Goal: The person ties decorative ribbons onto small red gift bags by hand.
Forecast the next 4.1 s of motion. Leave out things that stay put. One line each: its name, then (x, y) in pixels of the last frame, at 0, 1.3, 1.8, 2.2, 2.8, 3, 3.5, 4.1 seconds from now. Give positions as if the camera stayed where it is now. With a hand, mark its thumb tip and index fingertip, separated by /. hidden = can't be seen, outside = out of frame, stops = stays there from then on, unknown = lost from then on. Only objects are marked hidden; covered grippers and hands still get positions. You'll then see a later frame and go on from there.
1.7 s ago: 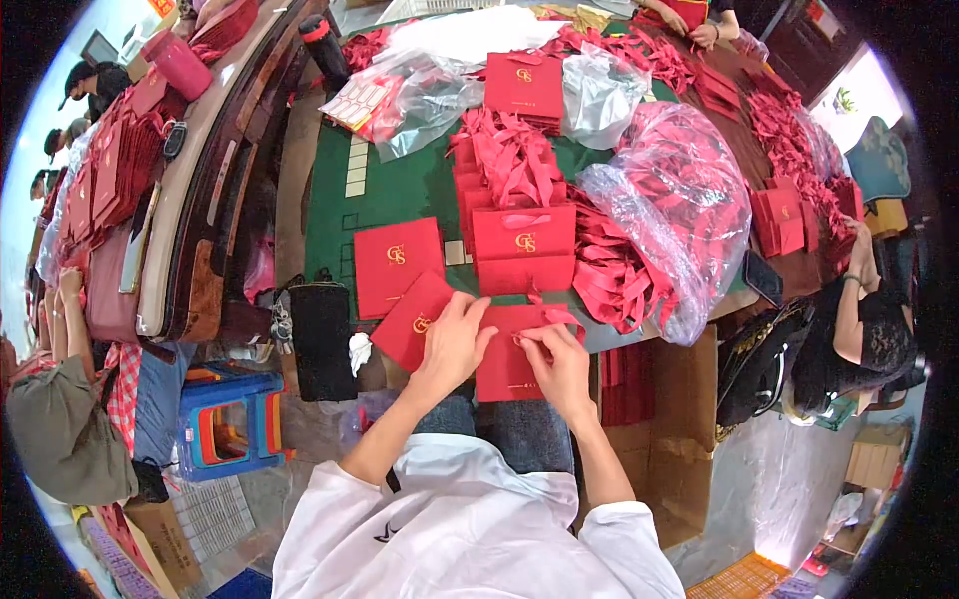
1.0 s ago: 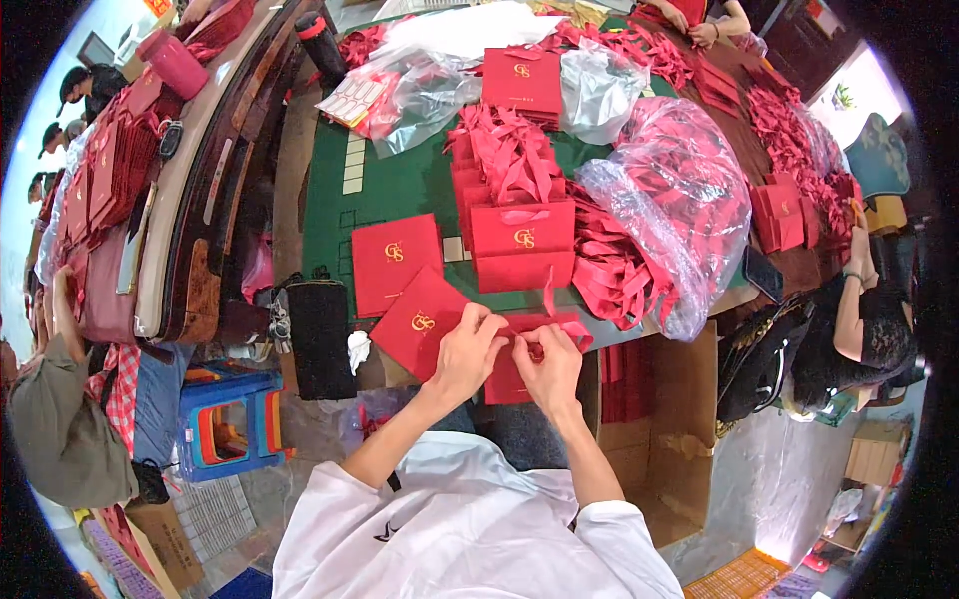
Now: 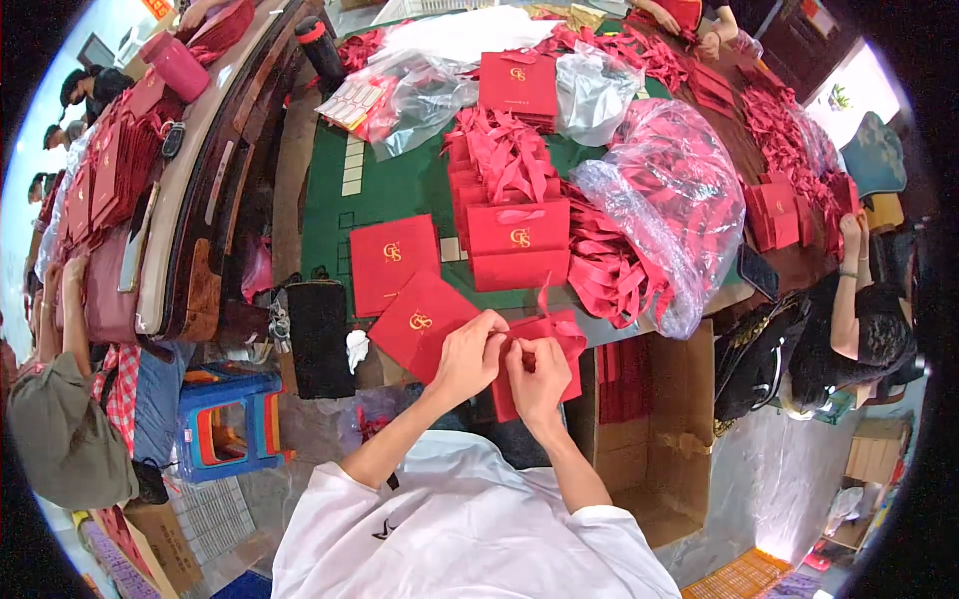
red gift bag with gold logo: (535, 367) (532, 377) (530, 370) (531, 372) (533, 375) (532, 375) (541, 367) (521, 395)
red satin ribbon: (557, 329) (532, 360) (522, 342) (526, 345) (530, 353) (531, 354) (554, 320) (557, 315)
left hand: (497, 336)/(498, 328) (522, 354)/(518, 349) (518, 343)/(512, 331) (523, 316)/(514, 305) (534, 312)/(526, 307) (538, 314)/(531, 308) (548, 353)/(537, 303) (518, 394)/(513, 352)
right hand: (512, 348)/(522, 349) (523, 320)/(526, 320) (544, 302)/(561, 302) (548, 303)/(553, 300) (556, 304)/(556, 300) (554, 305)/(555, 300) (573, 304)/(569, 305) (574, 279)/(570, 281)

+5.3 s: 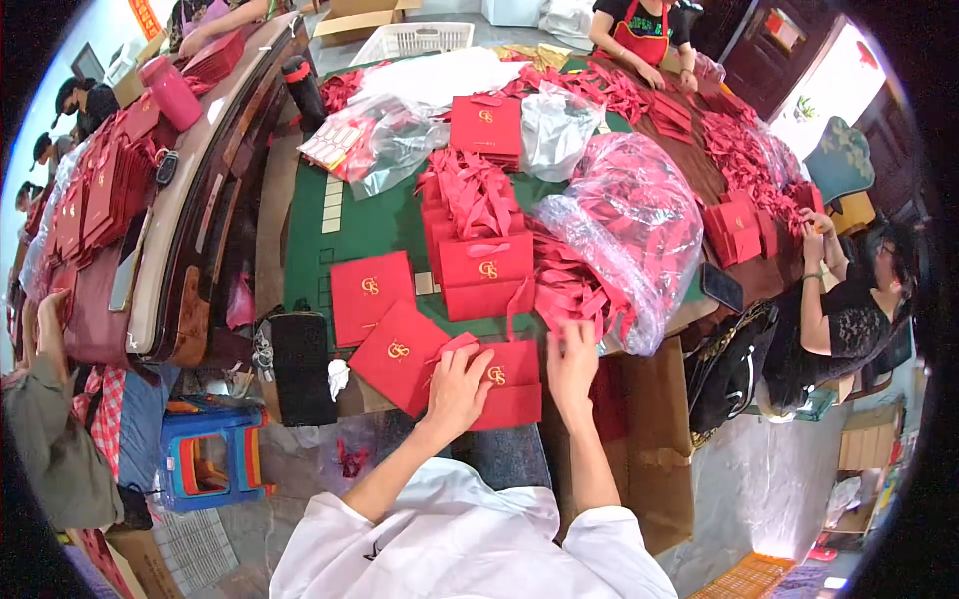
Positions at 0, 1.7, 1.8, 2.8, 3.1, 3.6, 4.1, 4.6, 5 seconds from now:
red gift bag with gold logo: (496, 385) (504, 389) (504, 389) (505, 393) (507, 394) (511, 402) (512, 407) (497, 409) (487, 404)
red satin ribbon: (457, 344) (455, 350) (454, 349) (453, 367) (451, 366) (466, 369) (465, 366) (460, 363) (456, 353)
red satin ribbon: (566, 317) (518, 413) (518, 412) (506, 418) (510, 414) (523, 407) (521, 368) (494, 392) (501, 377)
left hand: (488, 385)/(490, 354) (502, 374)/(501, 356) (503, 372)/(502, 353) (500, 375)/(502, 364) (502, 373)/(501, 363) (513, 386)/(515, 381) (512, 386)/(512, 379) (496, 395)/(488, 365) (472, 384)/(470, 366)
right hand: (555, 336)/(560, 323) (533, 371)/(534, 367) (532, 372)/(535, 369) (519, 368)/(527, 369) (518, 365)/(524, 363) (523, 369)/(530, 366) (523, 336)/(530, 338) (491, 387)/(495, 378) (503, 383)/(500, 370)

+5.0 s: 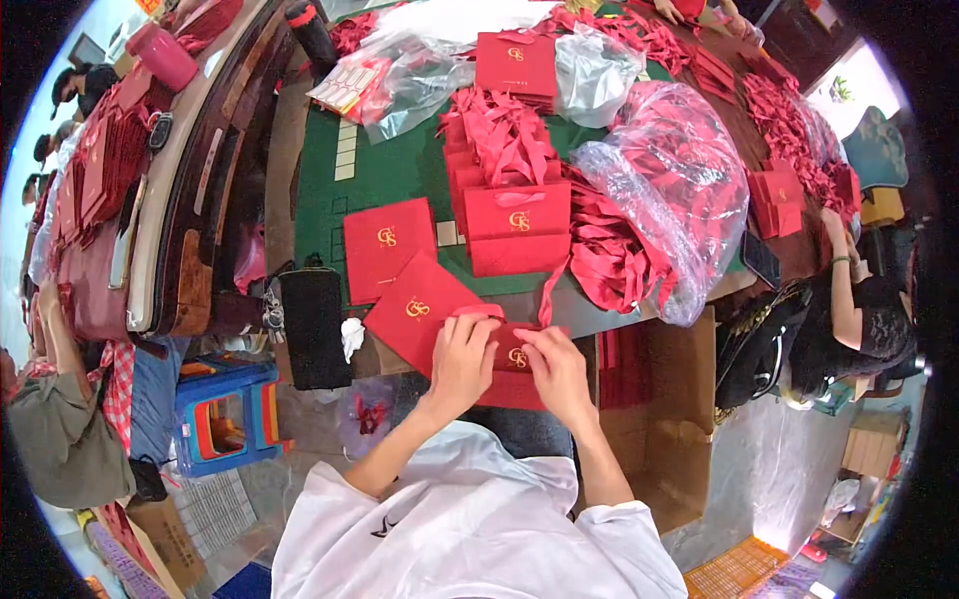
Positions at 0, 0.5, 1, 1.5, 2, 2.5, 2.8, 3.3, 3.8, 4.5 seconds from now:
red gift bag with gold logo: (511, 368) (509, 367) (512, 366) (515, 368) (522, 370) (524, 369) (528, 368) (521, 372) (532, 372) (530, 373)
red satin ribbon: (479, 311) (480, 311) (485, 314) (483, 317) (481, 319) (478, 322) (487, 327) (498, 327) (496, 324) hidden
red satin ribbon: (527, 340) (520, 345) (518, 345) (515, 345) (510, 344) (508, 346) (511, 350) (516, 344) (529, 368) (525, 381)
left hand: (495, 346)/(494, 326) (492, 340)/(496, 326) (493, 339)/(501, 330) (495, 339)/(499, 330) (495, 341)/(497, 332) (499, 342)/(501, 335) (503, 347)/(505, 341) (508, 353)/(502, 343) (520, 356)/(513, 352) (516, 340)/(507, 329)
right hand: (529, 347)/(526, 332) (521, 342)/(523, 336) (521, 345)/(525, 339) (520, 347)/(525, 342) (514, 354)/(521, 350) (512, 356)/(520, 354) (514, 354)/(522, 357) (528, 347)/(533, 338) (518, 338)/(523, 337) (530, 313)/(539, 304)

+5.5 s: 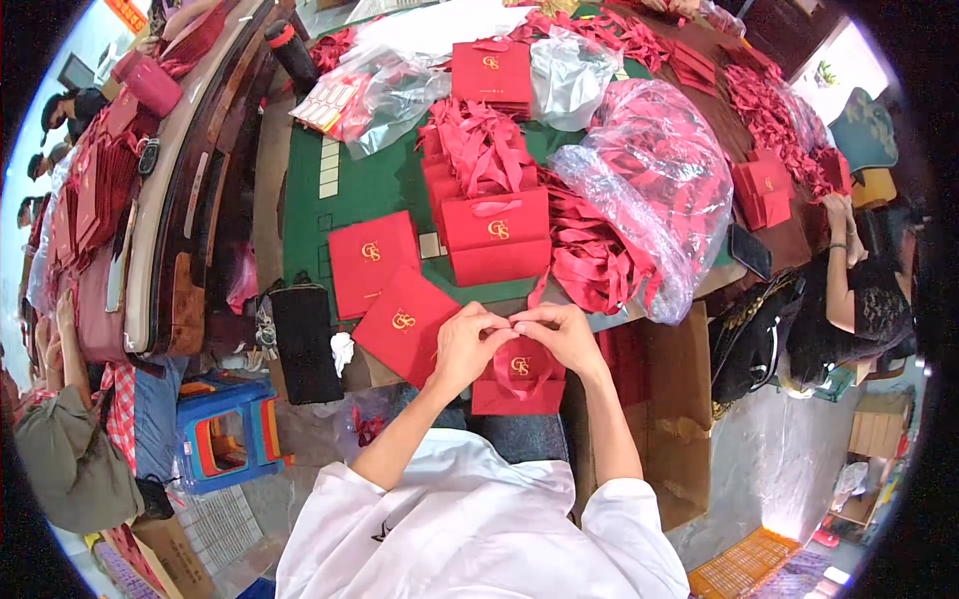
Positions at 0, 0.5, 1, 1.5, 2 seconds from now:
red gift bag with gold logo: (518, 376) (517, 374) (522, 369) (506, 314) (510, 245)
red satin ribbon: hidden hidden (491, 312) (463, 250) hidden
red satin ribbon: (518, 382) (519, 381) (524, 322) (503, 231) (512, 213)
left hand: (511, 333)/(507, 325) (514, 333)/(507, 322) (501, 370)/(485, 338) (473, 317)/(467, 280) (480, 251)/(455, 223)
right hand: (519, 327)/(514, 320) (521, 324)/(516, 318) (542, 291)/(539, 290) (599, 264)/(600, 246) (525, 308)/(525, 288)

